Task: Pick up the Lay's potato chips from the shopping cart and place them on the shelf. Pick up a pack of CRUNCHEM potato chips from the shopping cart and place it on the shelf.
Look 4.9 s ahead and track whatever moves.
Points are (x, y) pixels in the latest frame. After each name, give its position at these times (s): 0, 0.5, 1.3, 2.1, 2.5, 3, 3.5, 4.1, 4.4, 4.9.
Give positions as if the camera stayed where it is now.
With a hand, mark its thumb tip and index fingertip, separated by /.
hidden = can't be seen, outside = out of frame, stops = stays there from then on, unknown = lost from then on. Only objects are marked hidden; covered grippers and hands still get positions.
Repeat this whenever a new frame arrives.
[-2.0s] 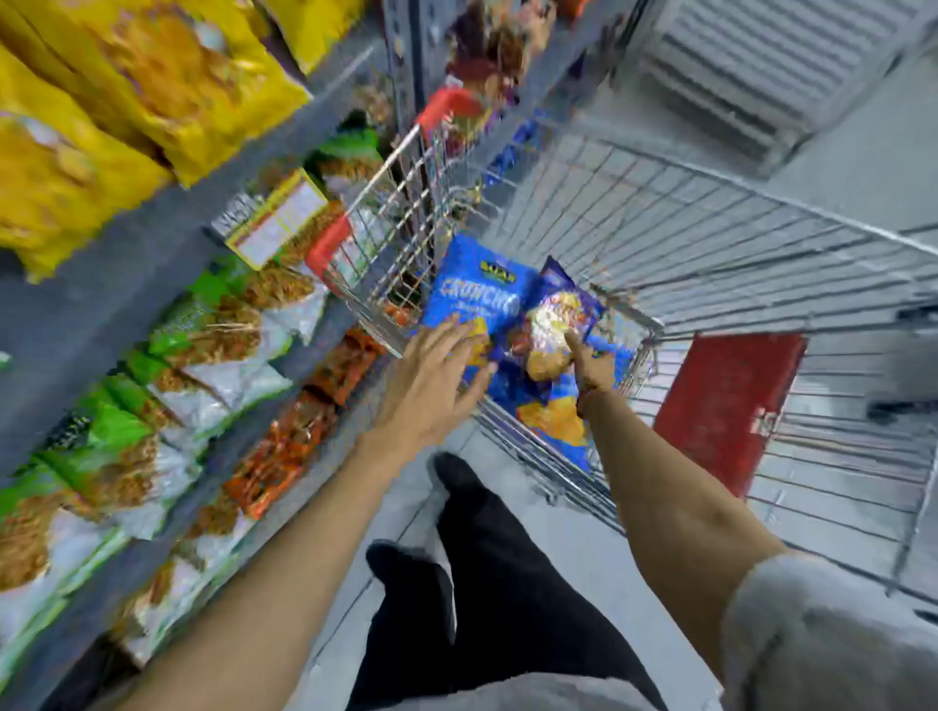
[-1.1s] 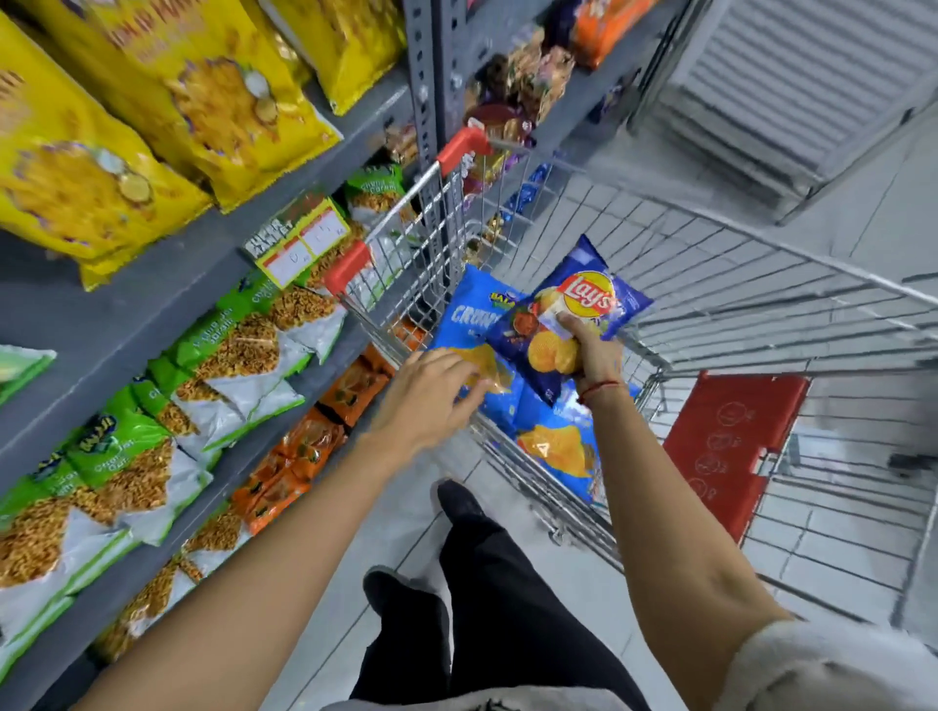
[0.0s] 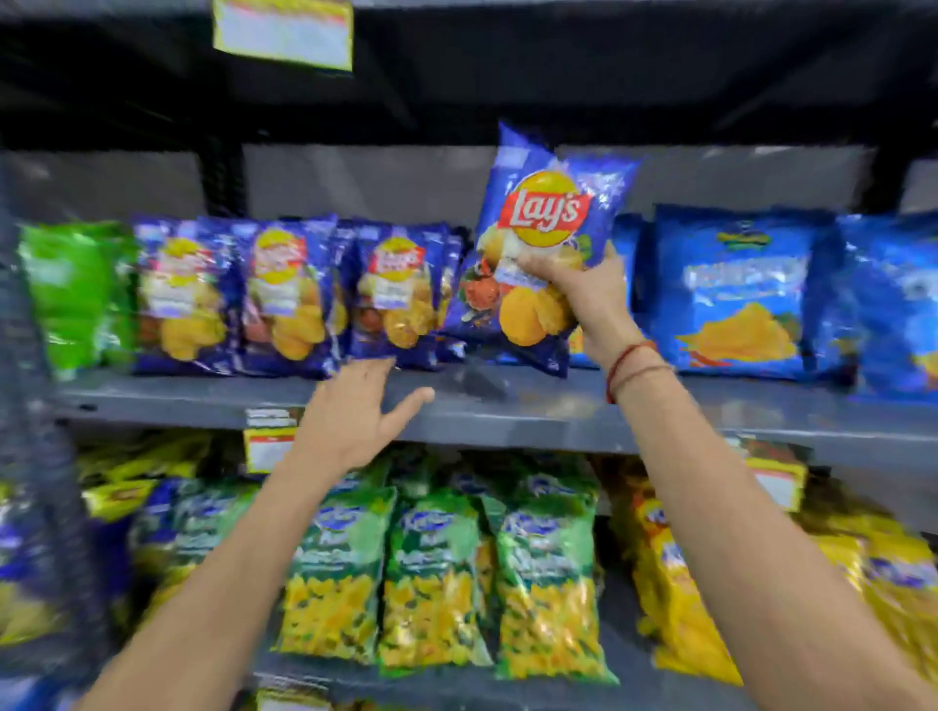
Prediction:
dark blue Lay's chip bag: (533, 249) (411, 302) (415, 313) stops
blue Balaji Crunchem chip bag: outside outside outside outside outside outside outside outside (795, 284) (765, 317)
left hand: (431, 392)/(392, 369) (420, 420)/(393, 395) (524, 434)/(512, 413) outside outside outside outside (893, 350)/(870, 335) (760, 287)/(723, 281) (726, 321)/(664, 305)
right hand: (518, 269)/(543, 242) (395, 310)/(432, 291) (584, 350)/(609, 338) outside outside outside outside outside (832, 257)/(850, 250) (828, 295)/(863, 295)

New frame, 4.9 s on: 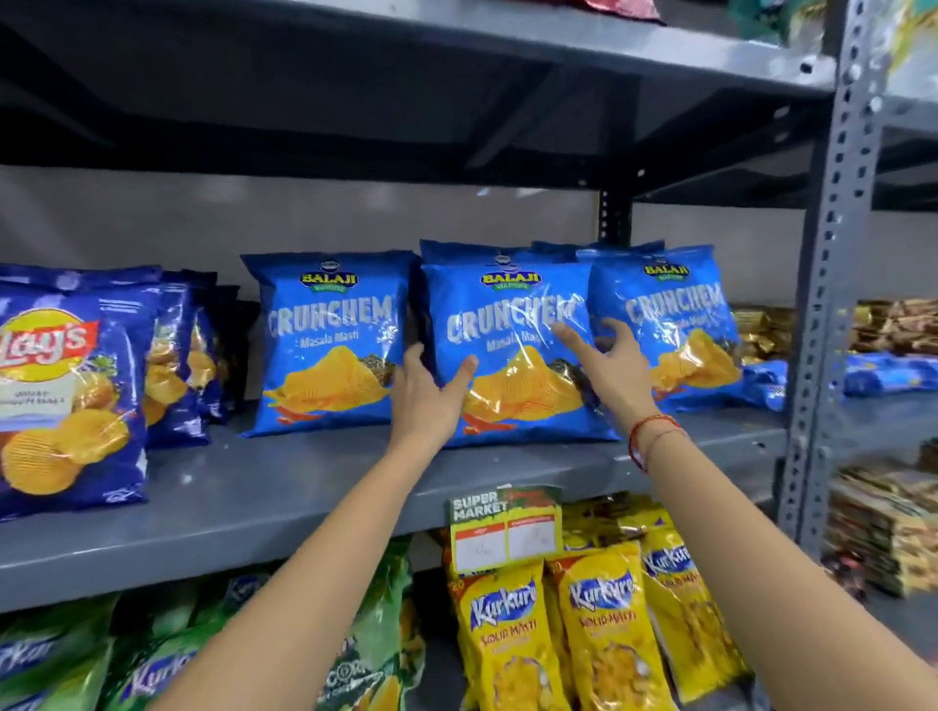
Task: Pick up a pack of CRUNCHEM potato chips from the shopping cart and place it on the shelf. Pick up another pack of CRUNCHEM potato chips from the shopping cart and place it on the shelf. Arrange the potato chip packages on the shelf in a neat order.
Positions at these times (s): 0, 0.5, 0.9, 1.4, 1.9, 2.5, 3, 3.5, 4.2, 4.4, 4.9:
blue Balaji Crunchem chip bag: outside outside outside outside outside outside (706, 428) (338, 330) (317, 362) (298, 365) (300, 366)
left hand: (475, 358)/(424, 345) (779, 686)/(764, 643) outside outside outside outside (677, 490)/(607, 406) (314, 360)/(272, 313) (287, 388)/(216, 346) (203, 443)/(159, 392) (12, 562)/outside
right hand: (558, 323)/(591, 319) (836, 651)/(843, 660) outside outside outside outside (745, 426)/(765, 427) (370, 308)/(405, 320) (342, 325)/(419, 314) (306, 317)/(371, 283) (47, 444)/(117, 403)

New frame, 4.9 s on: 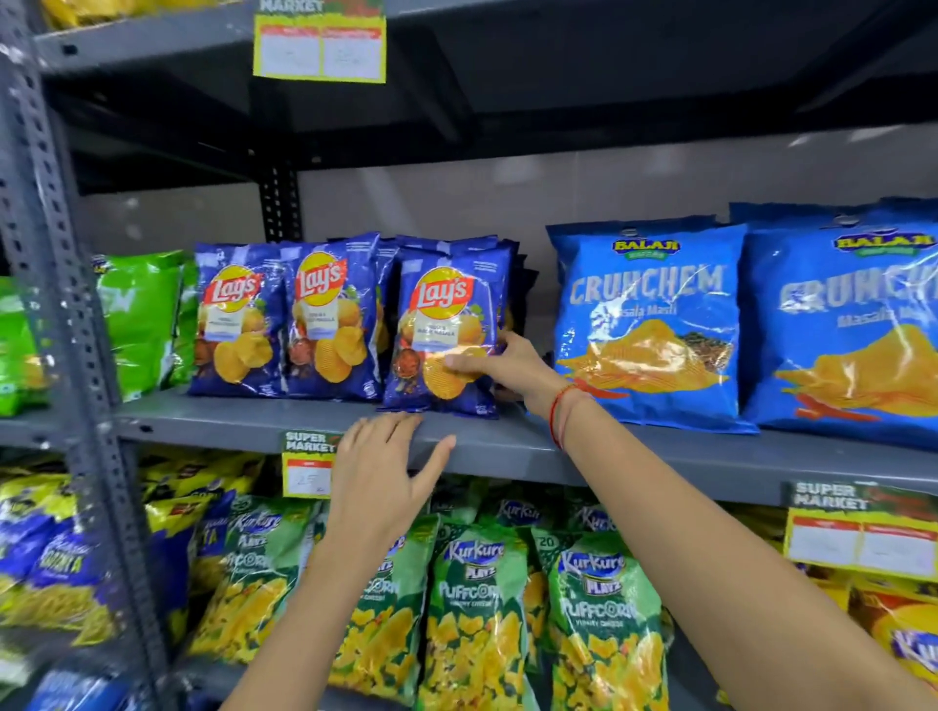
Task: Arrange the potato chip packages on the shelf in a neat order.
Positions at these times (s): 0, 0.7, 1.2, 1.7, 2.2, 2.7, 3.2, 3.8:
blue Balaji Crunchem chip bag: (865, 330) (865, 330) (865, 330) (865, 330) (865, 330) (865, 330) (891, 329) (894, 306)
blue Balaji Crunchem chip bag: (649, 325) (649, 325) (649, 325) (633, 311) (642, 313) (636, 319) stops
left hand: (450, 438)/(419, 426) (445, 444)/(419, 432) (577, 330)/(544, 310) (595, 285)/(569, 288) (609, 294)/(574, 291) (829, 263)/(778, 225) (905, 321)/(785, 306) (915, 326)/(775, 278)
right hand: (447, 364)/(473, 343) (444, 359)/(480, 336) (679, 276)/(730, 262) (658, 286)/(678, 282) (670, 293)/(735, 272) outside outside outside

